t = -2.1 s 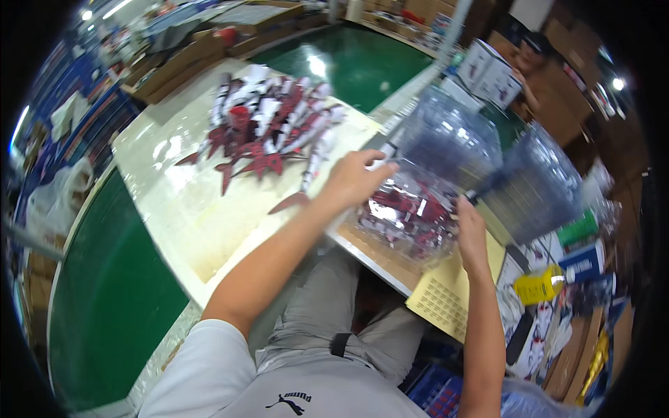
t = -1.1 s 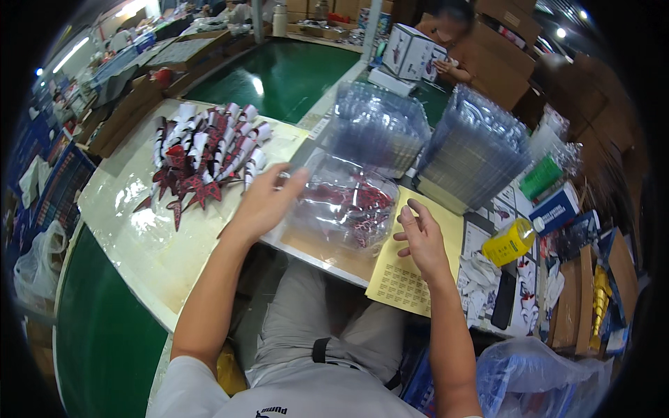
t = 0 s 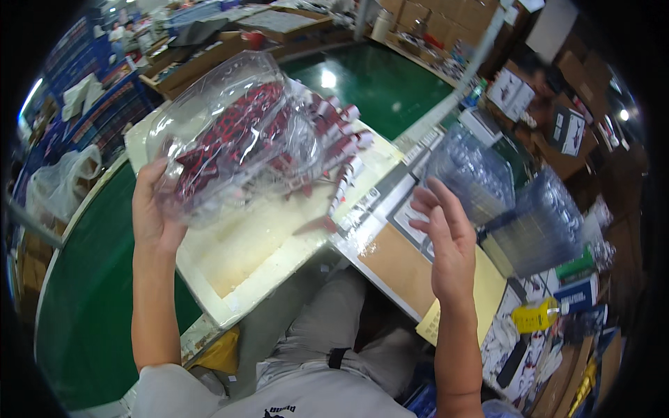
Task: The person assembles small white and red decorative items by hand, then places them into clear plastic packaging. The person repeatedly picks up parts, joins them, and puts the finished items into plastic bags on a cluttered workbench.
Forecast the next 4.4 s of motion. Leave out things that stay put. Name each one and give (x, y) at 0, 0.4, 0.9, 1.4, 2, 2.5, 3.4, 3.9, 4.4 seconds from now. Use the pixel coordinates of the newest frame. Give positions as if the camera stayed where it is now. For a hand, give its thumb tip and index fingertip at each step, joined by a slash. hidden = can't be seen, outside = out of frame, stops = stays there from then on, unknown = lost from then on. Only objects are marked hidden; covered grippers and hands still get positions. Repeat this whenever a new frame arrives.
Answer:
clear blister pack with red toy fish: (232, 138) (350, 163) (367, 157) (353, 169) (371, 176) (406, 198) stops
white and red fish body section: hidden hidden (526, 375) (526, 375) (526, 375) (526, 375) (522, 383) (516, 381) (508, 375)
white and red fish tail section: hidden hidden (522, 397) (522, 397) (523, 389) (539, 391) (527, 401) (521, 397) (513, 395)
left hand: (157, 159)/(172, 141) (334, 168)/(307, 155) (358, 153)/(325, 150) (335, 160)/(332, 158) (344, 171)/(313, 156) (523, 371)/(535, 369) (525, 386)/(523, 380) (511, 392)/(515, 380) (502, 385)/(505, 376)
right hand: (435, 207)/(428, 181) (497, 330)/(490, 319) outside (531, 392)/(534, 387) (520, 388)/(523, 388) (539, 386)/(538, 382) (523, 405)/(530, 393) (515, 401)/(526, 390) (507, 398)/(510, 385)

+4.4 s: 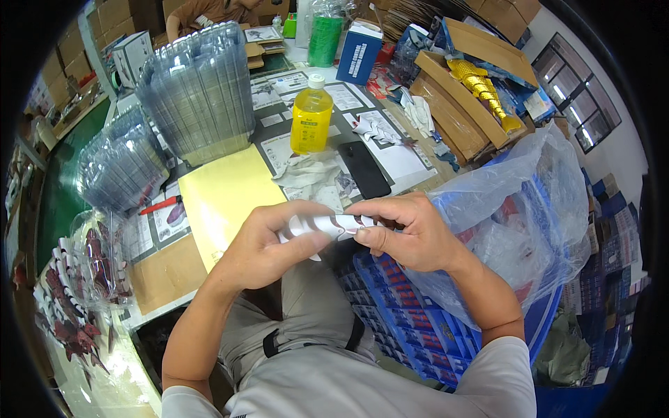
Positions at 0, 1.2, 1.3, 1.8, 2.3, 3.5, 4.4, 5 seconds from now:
white and red fish body section: (310, 227) (378, 153) (375, 159) (381, 157) (363, 155) (334, 150) (343, 146) (347, 144)
white and red fish tail section: hidden (455, 144) (455, 144) (437, 146) (464, 115) (375, 140) (375, 137) (378, 134)
left hand: (324, 239)/(327, 219) (378, 159)/(371, 155) (373, 161)/(367, 151) (378, 156)/(375, 148) (354, 151)/(365, 156) (327, 141)/(339, 140) (336, 152)/(339, 142) (326, 138)/(333, 136)
right hand: (358, 235)/(348, 217) (453, 277)/(450, 282) (475, 262)/(472, 267) (440, 161)/(444, 155) (471, 120)/(467, 113) (380, 136)/(366, 133) (371, 140)/(363, 137) (384, 134)/(371, 133)

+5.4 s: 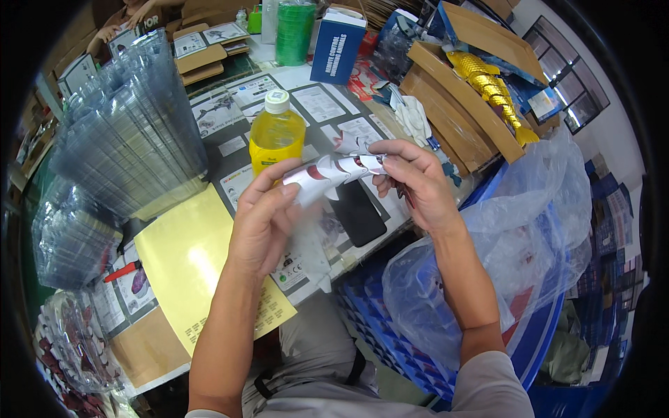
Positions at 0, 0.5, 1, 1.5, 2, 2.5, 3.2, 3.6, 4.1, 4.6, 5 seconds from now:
white and red fish body section: (317, 178) (337, 184) (401, 163) (398, 141) (401, 141) stops
white and red fish tail section: (373, 165) (393, 182) (439, 159) (424, 170) (426, 172) stops
jointed white and red fish body with tail: (350, 142) (350, 142) (350, 142) (350, 142) (360, 140) (375, 214) (299, 301) (294, 306) (302, 311) stops
left hand: (291, 184)/(297, 160) (314, 217)/(313, 174) (333, 230)/(335, 197) (329, 227)/(330, 200) (326, 226)/(328, 200) (321, 197)/(315, 154) (256, 298)/(258, 284) (248, 309)/(247, 284) (261, 321)/(260, 293) stops
right hand: (386, 164)/(370, 151) (394, 189)/(379, 161) (430, 164)/(428, 156) (416, 154)/(418, 149) (352, 140)/(353, 118) (369, 206)/(358, 205) (303, 312)/(279, 277) (298, 305)/(271, 281) (291, 310)/(271, 287) (291, 312)/(273, 292) (287, 315)/(274, 293)

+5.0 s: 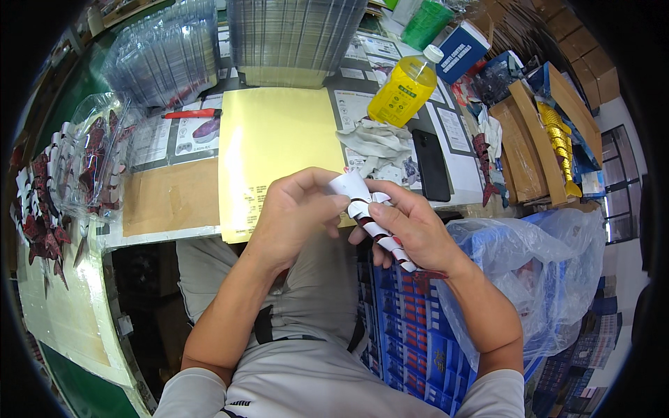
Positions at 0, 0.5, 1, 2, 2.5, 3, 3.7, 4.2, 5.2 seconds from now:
jointed white and red fish body with tail: (372, 218) (366, 211) (320, 222) (420, 184) (450, 142) (459, 157) stops
left hand: (341, 199)/(348, 186) (347, 195)/(341, 172) (302, 193)/(309, 165) (442, 161)/(431, 137) (460, 125)/(439, 111) (477, 183)/(478, 150) (442, 348)/(453, 340) (442, 339)/(457, 333) (444, 335)/(456, 335)
right hand: (373, 206)/(354, 191) (368, 212)/(364, 177) (354, 237)/(349, 197) (474, 313)/(472, 313) (442, 307)/(441, 305) (414, 308)/(437, 302) (458, 299)/(458, 289) (431, 300)/(433, 291) (439, 297)/(442, 293)

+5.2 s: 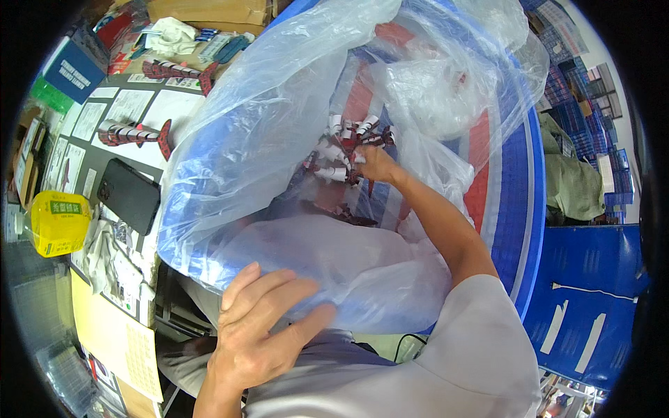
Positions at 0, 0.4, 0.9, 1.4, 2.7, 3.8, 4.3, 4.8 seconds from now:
white and red fish tail section: (362, 162) (369, 152) (385, 132) (67, 369) (147, 388) (141, 355) (296, 175) (367, 122)
white and red fish body section: hidden (334, 169) (354, 149) (134, 395) (126, 396) (118, 387) (93, 259) (105, 152)
left hand: (309, 326)/(321, 315) (312, 326)/(323, 319) (315, 332)/(317, 300) outside/(98, 354) (134, 411)/(112, 386) (121, 395)/(105, 374) (100, 283)/(76, 231) (109, 153)/(107, 135)
right hand: (354, 171)/(354, 161) (338, 180)/(334, 164) (372, 165)/(357, 138) (113, 415)/(86, 364) (153, 399)/(139, 381) (139, 360)/(129, 338) (279, 242)/(259, 146) (354, 128)/(364, 135)

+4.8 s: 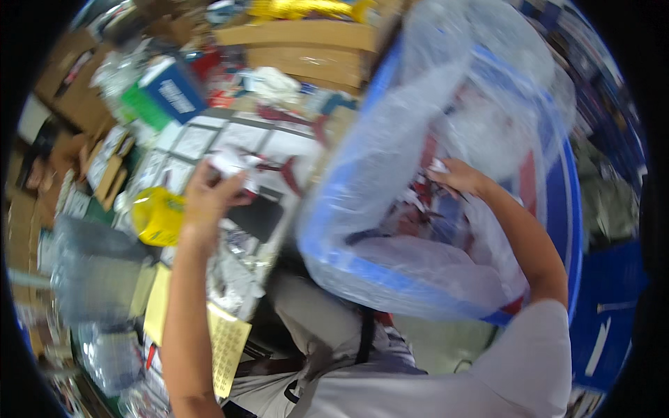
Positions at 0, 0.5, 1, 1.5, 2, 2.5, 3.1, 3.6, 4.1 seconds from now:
white and red fish tail section: (438, 169) (438, 168) (438, 166) (438, 165) (342, 267) (219, 322) (233, 281) (243, 265) outside
white and red fish body section: (234, 169) (260, 142) stops
white and red fish body section: hidden hidden (419, 186) (425, 191) (295, 291) (207, 333) (221, 305) (235, 307) (246, 407)
left hand: (243, 170)/(232, 157) (245, 143)/(220, 134) (234, 204)/(220, 189) (225, 286)/(211, 267) (274, 337)/(261, 279) (217, 358)/(198, 329) (210, 317)/(219, 303) (262, 338)/(216, 277) outside/(230, 387)
right hand: (429, 174)/(435, 180) (404, 204)/(407, 190) (419, 189)/(422, 183) (427, 173)/(427, 164) (339, 311)/(294, 276) (235, 337)/(187, 315) (237, 320)/(209, 274) (209, 288)/(239, 282) outside/(237, 401)

